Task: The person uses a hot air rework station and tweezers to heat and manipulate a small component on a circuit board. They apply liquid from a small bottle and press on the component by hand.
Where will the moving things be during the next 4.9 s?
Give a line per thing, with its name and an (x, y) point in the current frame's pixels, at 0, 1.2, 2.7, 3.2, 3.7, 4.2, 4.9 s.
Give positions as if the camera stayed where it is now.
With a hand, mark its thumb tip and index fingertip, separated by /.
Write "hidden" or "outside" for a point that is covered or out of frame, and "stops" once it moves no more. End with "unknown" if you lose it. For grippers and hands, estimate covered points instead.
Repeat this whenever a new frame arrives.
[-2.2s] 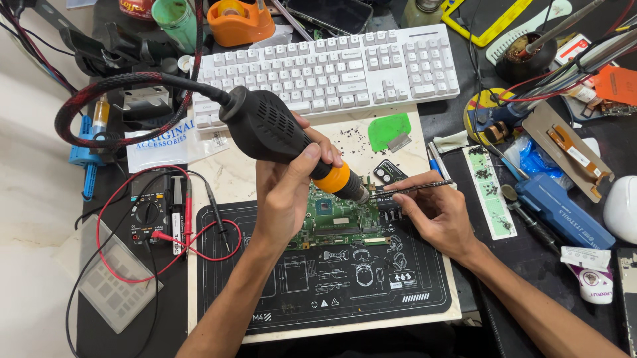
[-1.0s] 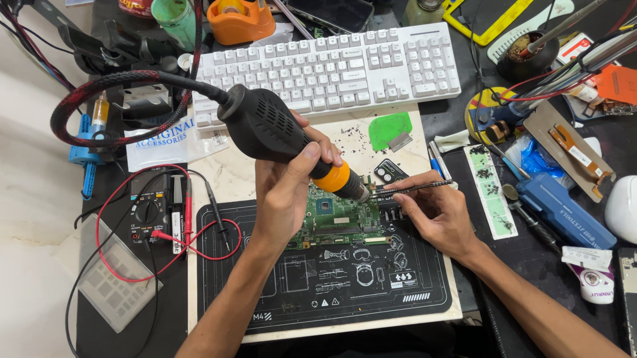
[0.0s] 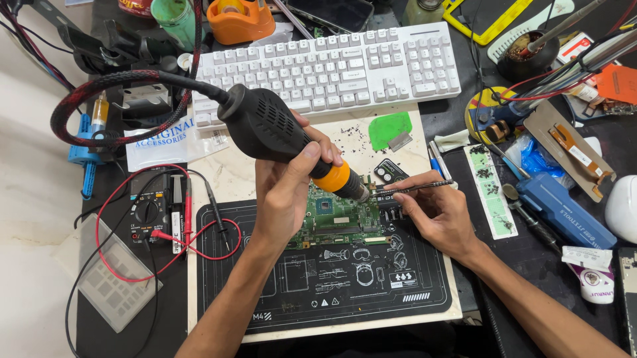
black and orange hot air gun: (287, 139) (288, 139) (286, 137) (285, 136) (294, 138) (298, 142) (300, 141)
black tweezers: (415, 188) (417, 186) (424, 179) (428, 178) stops
right hand: (400, 198)/(400, 186) (402, 196)/(402, 183) (412, 188)/(418, 175) (413, 187)/(420, 173) stops

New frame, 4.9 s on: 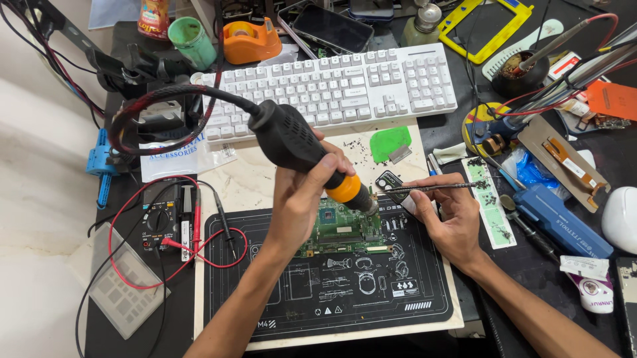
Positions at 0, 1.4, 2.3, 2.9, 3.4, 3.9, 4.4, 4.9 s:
black and orange hot air gun: (307, 152) (305, 148) (304, 150) (295, 150) (103, 181) outside outside (47, 37)
black tweezers: (431, 187) (430, 187) (427, 186) (432, 187) (346, 184) (178, 185) (186, 179) (219, 166)
left hand: (328, 159)/(323, 135) (322, 156)/(320, 135) (327, 157)/(323, 133) (320, 157)/(312, 133) (202, 174)/(179, 138) outside (47, 16)/outside (88, 27)/(35, 13)
right hand: (414, 197)/(422, 183) (415, 195)/(421, 181) (415, 195)/(422, 180) (417, 196)/(423, 182) (347, 198)/(340, 187) (199, 198)/(205, 195) (199, 189)/(205, 187) (225, 173)/(231, 172)

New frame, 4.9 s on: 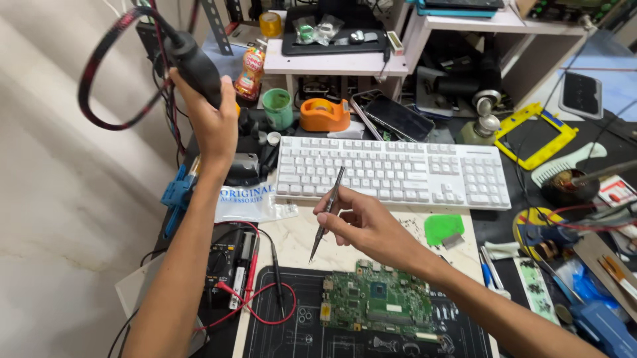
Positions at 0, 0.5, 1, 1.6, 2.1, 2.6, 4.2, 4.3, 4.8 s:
black and orange hot air gun: (205, 80) (199, 86) (198, 87) (227, 92) stops
black tweezers: (327, 212) (347, 215) (415, 211) (495, 246) (509, 243) stops
left hand: (224, 74)/(189, 57) (227, 84)/(176, 70) (218, 88)/(197, 81) (435, 222)/(423, 175) outside outside outside outside outside
right hand: (319, 217)/(318, 216) (340, 221)/(337, 219) (417, 227)/(405, 199) (499, 251)/(515, 227) outside outside outside stops

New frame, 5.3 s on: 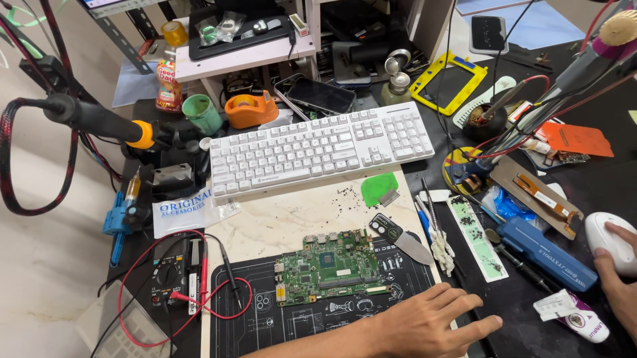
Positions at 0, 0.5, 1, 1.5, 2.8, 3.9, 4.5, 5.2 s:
white computer mouse: (611, 242) (611, 244) (613, 245) (613, 244) (613, 243) (612, 243) (612, 242) (627, 242)
right hand: (597, 253)/(606, 232) (596, 255)/(606, 236) (598, 255)/(606, 238) (597, 254)/(605, 238) (600, 254)/(608, 237) (598, 253)/(608, 236) (598, 253)/(609, 233) (617, 250)/(623, 235)

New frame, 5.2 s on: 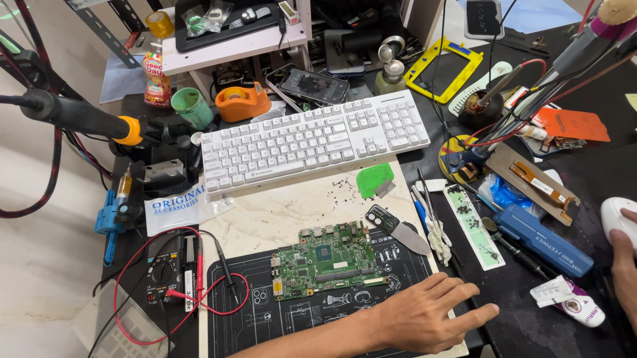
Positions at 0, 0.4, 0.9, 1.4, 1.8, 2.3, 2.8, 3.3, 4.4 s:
white computer mouse: (622, 227) (618, 223) (612, 225) stops
left hand: (464, 339)/(490, 310) (465, 337)/(492, 312) (453, 313)/(477, 290) (385, 264)/(392, 241) (340, 230)/(342, 211) stops
right hand: (612, 234)/(619, 219) (602, 232)/(616, 218) (595, 223)/(615, 207) (457, 218)/(451, 198) (395, 200)/(390, 184) (400, 205)/(394, 188) (427, 197)/(421, 178) (451, 189)/(448, 175) (451, 186)/(449, 179)

